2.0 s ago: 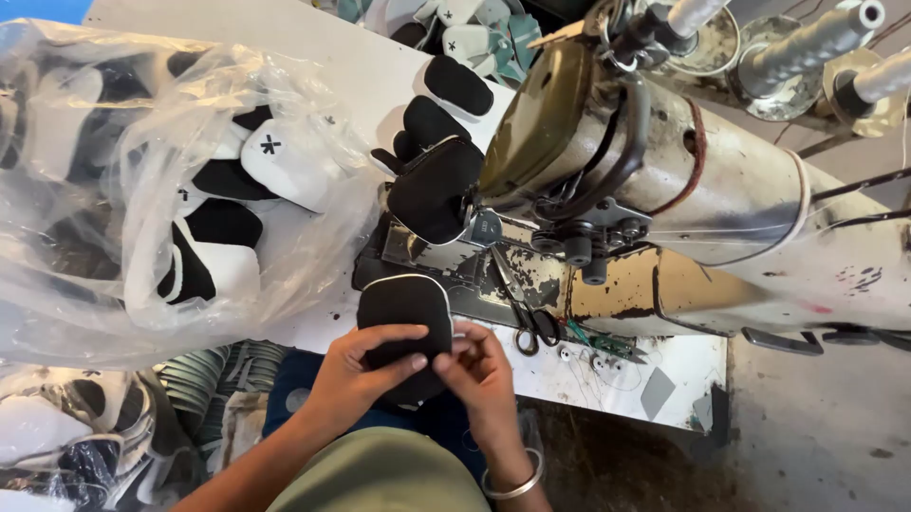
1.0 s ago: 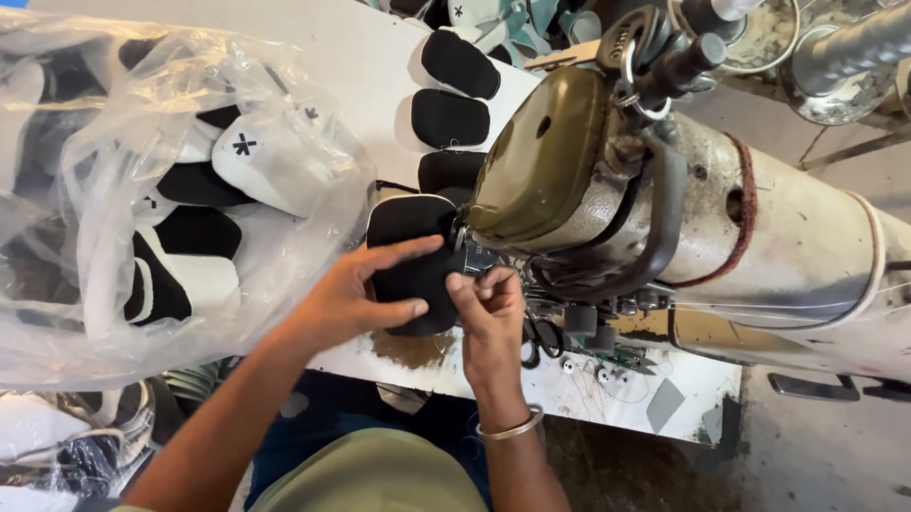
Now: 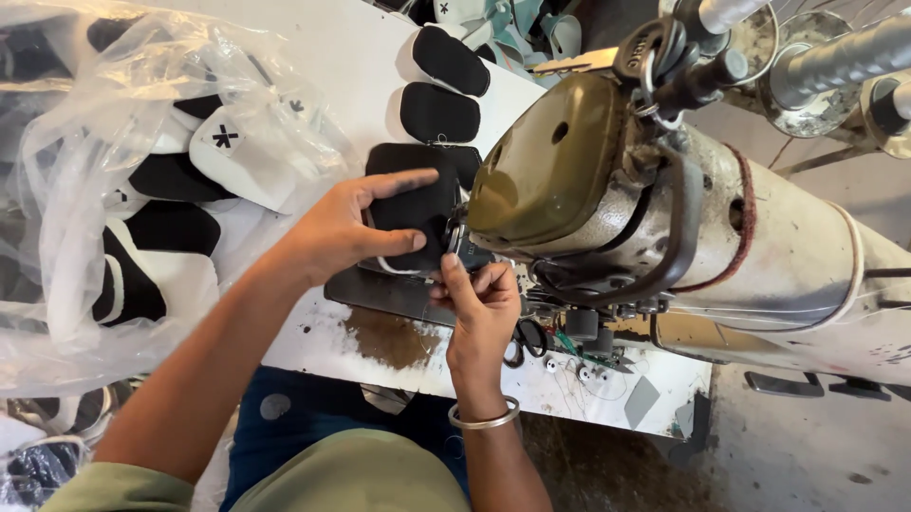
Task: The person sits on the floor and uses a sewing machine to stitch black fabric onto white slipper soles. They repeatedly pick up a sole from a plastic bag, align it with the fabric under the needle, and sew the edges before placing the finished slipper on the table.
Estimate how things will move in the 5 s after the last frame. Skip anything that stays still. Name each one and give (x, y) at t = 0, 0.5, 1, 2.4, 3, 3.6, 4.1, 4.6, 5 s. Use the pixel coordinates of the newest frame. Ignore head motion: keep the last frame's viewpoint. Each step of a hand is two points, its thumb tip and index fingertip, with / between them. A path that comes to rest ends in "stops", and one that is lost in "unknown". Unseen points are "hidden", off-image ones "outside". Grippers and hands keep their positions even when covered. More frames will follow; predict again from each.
black and white slipper piece: (413, 208) (386, 221) (395, 253) (406, 215) stops
black and white slipper piece: (243, 158) (243, 158) (243, 158) (243, 158) (243, 158) (240, 159) (327, 402) (360, 360) (371, 354)
black and white slipper piece: (460, 165) (460, 165) (460, 165) (304, 225) (299, 224) (340, 270) stops
left hand: (419, 245)/(436, 178) (370, 243)/(353, 204) (408, 314)/(403, 278) (307, 245)/(293, 229) (297, 257)/(295, 262) (227, 175)/(146, 124) (278, 423)/(270, 428) (333, 395)/(344, 353) (368, 399)/(378, 377)
right hand: (454, 262)/(479, 285) (448, 267)/(481, 287) (455, 270)/(477, 291) (732, 360)/(748, 368) (729, 358)/(748, 371) (599, 381)/(618, 380) (418, 403)/(379, 367) (395, 392)/(409, 365) (404, 402)/(427, 365)

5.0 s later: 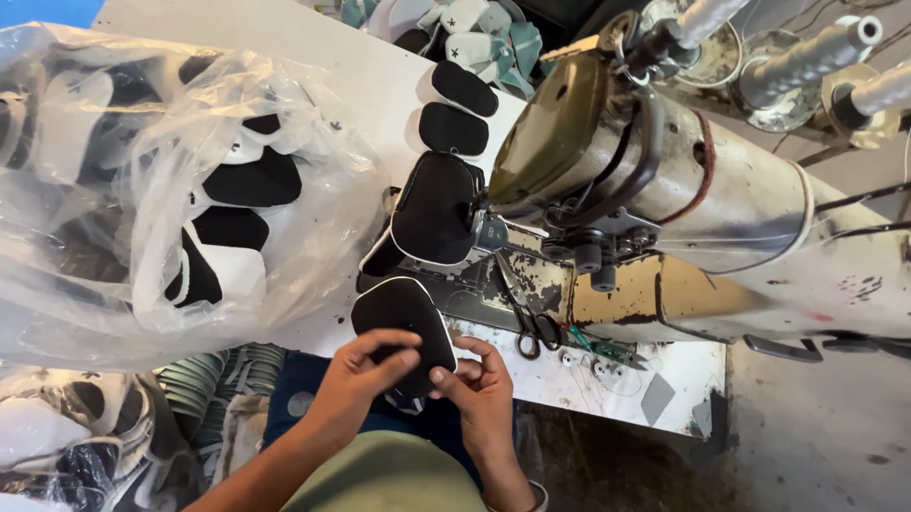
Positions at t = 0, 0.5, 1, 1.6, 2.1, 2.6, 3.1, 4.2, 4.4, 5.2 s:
black and white slipper piece: (404, 336) (426, 348) (438, 297) (436, 244) (447, 221) (433, 211) (418, 225) (440, 220) (444, 207) (459, 194)
black and white slipper piece: (253, 179) (253, 179) (253, 179) (253, 179) (253, 179) (253, 179) (253, 179) (253, 179) (253, 179) (253, 199)
left hand: (408, 361)/(416, 345) (441, 390)/(453, 351) (476, 321)/(459, 270) (452, 273)/(465, 223) (454, 241)/(476, 200) (453, 227)/(454, 182) (412, 233)/(402, 209) (464, 258)/(461, 227) (462, 239)/(463, 208) (242, 211)/(192, 186)
right hand: (436, 372)/(455, 342) (472, 358)/(469, 339) (479, 270)/(499, 271) (475, 271)/(493, 273) (475, 260)/(496, 279) (484, 250)/(500, 273) (479, 252)/(506, 273) (538, 285)/(563, 274) (720, 320)/(745, 341) (463, 330)/(475, 322)

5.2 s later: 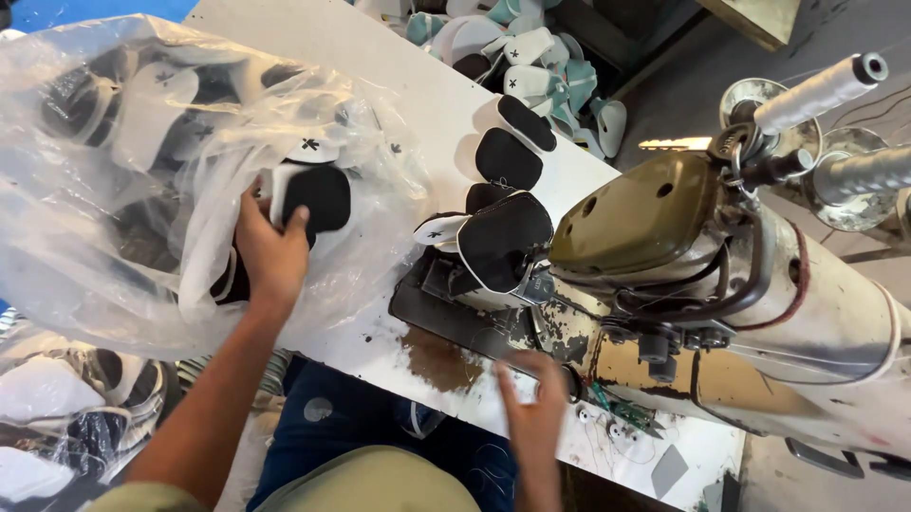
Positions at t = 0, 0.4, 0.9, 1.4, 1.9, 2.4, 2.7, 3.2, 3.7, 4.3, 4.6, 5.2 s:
black and white slipper piece: (313, 199) (452, 341) (445, 358) (450, 373) (479, 349) (491, 287) (491, 270) (502, 243) (475, 249) (477, 280) (487, 264) (503, 232)
black and white slipper piece: (285, 271) (285, 271) (285, 271) (285, 271) (285, 271) (285, 271) (285, 271) (285, 271) (285, 271) (285, 271) (285, 271) (255, 264)
left hand: (304, 213)/(262, 182) (423, 375)/(415, 340) (420, 374)/(443, 337) (452, 400)/(471, 374) (497, 400)/(508, 343) (510, 327)/(515, 265) (501, 307)/(520, 250) (511, 283)/(537, 226) (475, 264)/(467, 232) (487, 325)/(488, 303) (502, 311)/(503, 283) (508, 272)/(511, 244)
right hand: (498, 368)/(511, 362) (476, 354)/(467, 334) (460, 402)/(455, 386) (475, 401)/(468, 383) (518, 342)/(509, 328) (530, 300)/(550, 300) (519, 308)/(537, 322) (525, 295)/(542, 317) (522, 296)/(547, 317) (530, 297)/(552, 315) (532, 295)/(549, 318) (717, 412)/(746, 439)

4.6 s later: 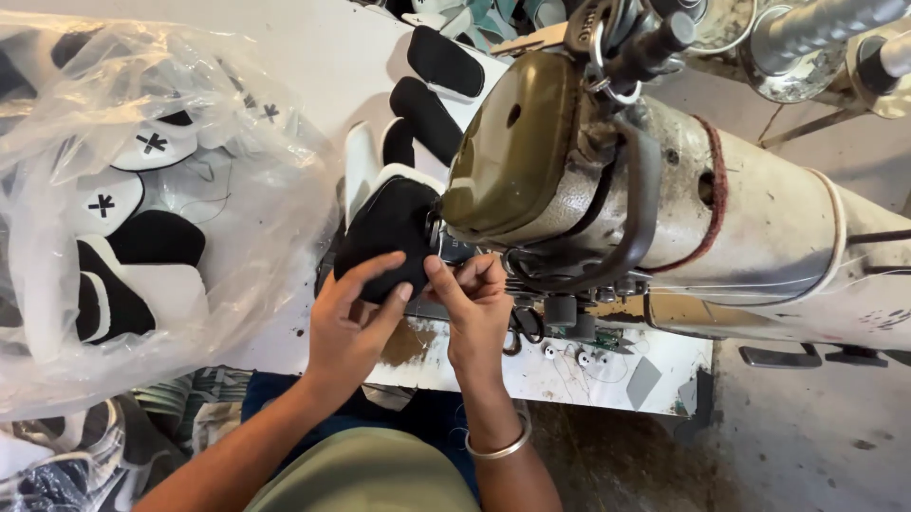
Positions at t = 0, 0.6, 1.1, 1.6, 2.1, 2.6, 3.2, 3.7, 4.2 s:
black and white slipper piece: (389, 235) (384, 198) stops
black and white slipper piece: (169, 292) (127, 296) (88, 301) (350, 376) (360, 373) (363, 350) (393, 291) (384, 259) (387, 230)
left hand: (404, 292)/(397, 260) (396, 247)/(394, 213) (139, 321)/(139, 289) (325, 449)/(319, 442) (337, 383)/(354, 354) (380, 399)/(389, 357) (433, 339)/(406, 265) (404, 310)/(408, 229) (389, 285)/(410, 202)
right hand: (437, 264)/(465, 283) (665, 335)/(697, 357) (537, 339)/(561, 342) (410, 342)/(349, 342) (384, 386)/(380, 352) (410, 381)/(412, 345) (437, 265)/(463, 278) (427, 280)/(443, 278) (421, 281)/(441, 280)

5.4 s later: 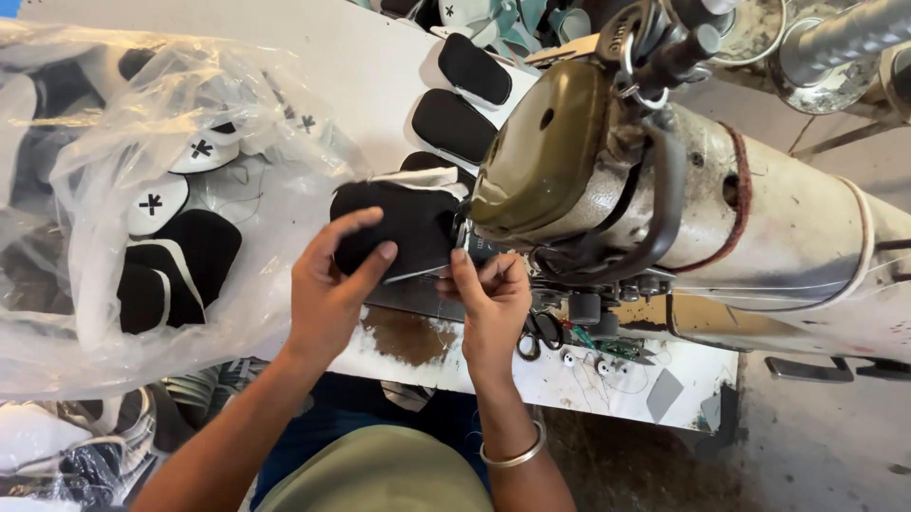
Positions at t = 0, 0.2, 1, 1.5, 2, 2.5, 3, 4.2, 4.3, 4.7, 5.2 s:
black and white slipper piece: (397, 229) (405, 250) (433, 194) (438, 176) stops
black and white slipper piece: (172, 279) (172, 279) (172, 279) (172, 279) (179, 235) (410, 354) (384, 361) (416, 251) (417, 247) (421, 222) (391, 224)
left hand: (389, 251)/(376, 216) (416, 299)/(411, 277) (433, 231)/(438, 198) (245, 286)/(245, 253) (151, 250)/(145, 239) (369, 413)/(378, 388) (377, 379)/(388, 328) (425, 297)/(435, 226) (423, 295)/(439, 225) (425, 273)/(453, 195) (428, 280)/(403, 218)
right hand: (463, 255)/(486, 279) (455, 266)/(484, 275) (761, 356)/(811, 387) (716, 401)/(732, 393) (403, 382)/(418, 359) (436, 355)/(418, 339) (416, 408)/(410, 387) (452, 289)/(480, 294) (450, 291)/(478, 297) (450, 280)/(476, 290) (456, 273)/(485, 286)

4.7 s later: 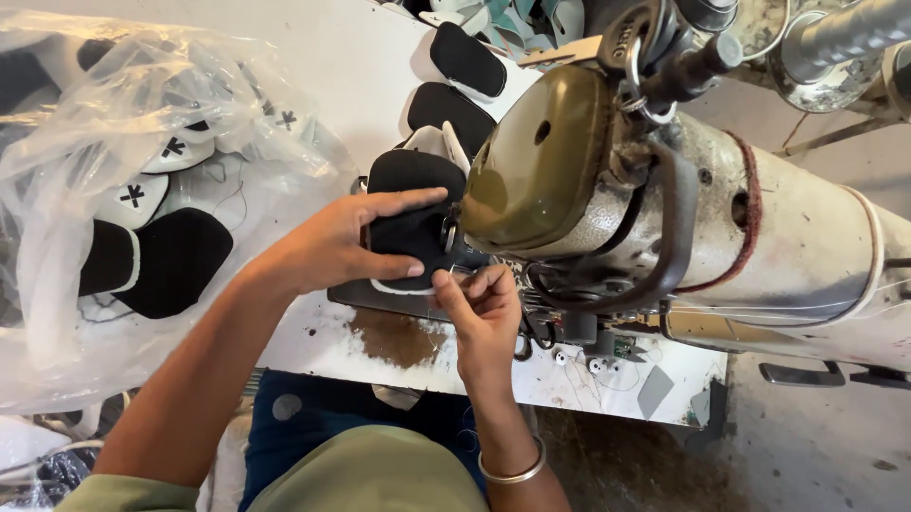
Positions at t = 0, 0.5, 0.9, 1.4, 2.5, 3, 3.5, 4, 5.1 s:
black and white slipper piece: (414, 220) (382, 223) (385, 222) (405, 253) (395, 208) stops
black and white slipper piece: (178, 262) (178, 262) (178, 262) (178, 262) (178, 262) (253, 261) (391, 379) (401, 354) (405, 235)
left hand: (419, 273)/(447, 192) (422, 278)/(395, 215) (371, 244)/(358, 207) (421, 311)/(416, 278) (277, 256)/(260, 225) (209, 313)/(225, 283) (368, 395)/(393, 368) (409, 405)/(414, 342) (404, 280)/(429, 197)
right hand: (445, 278)/(471, 289) (451, 271)/(481, 284) (454, 263)/(481, 284) (455, 272)/(484, 289) (723, 396)/(751, 390) (404, 372)/(403, 343) (432, 367)/(410, 372) (444, 354)/(442, 336) (440, 280)/(465, 288)

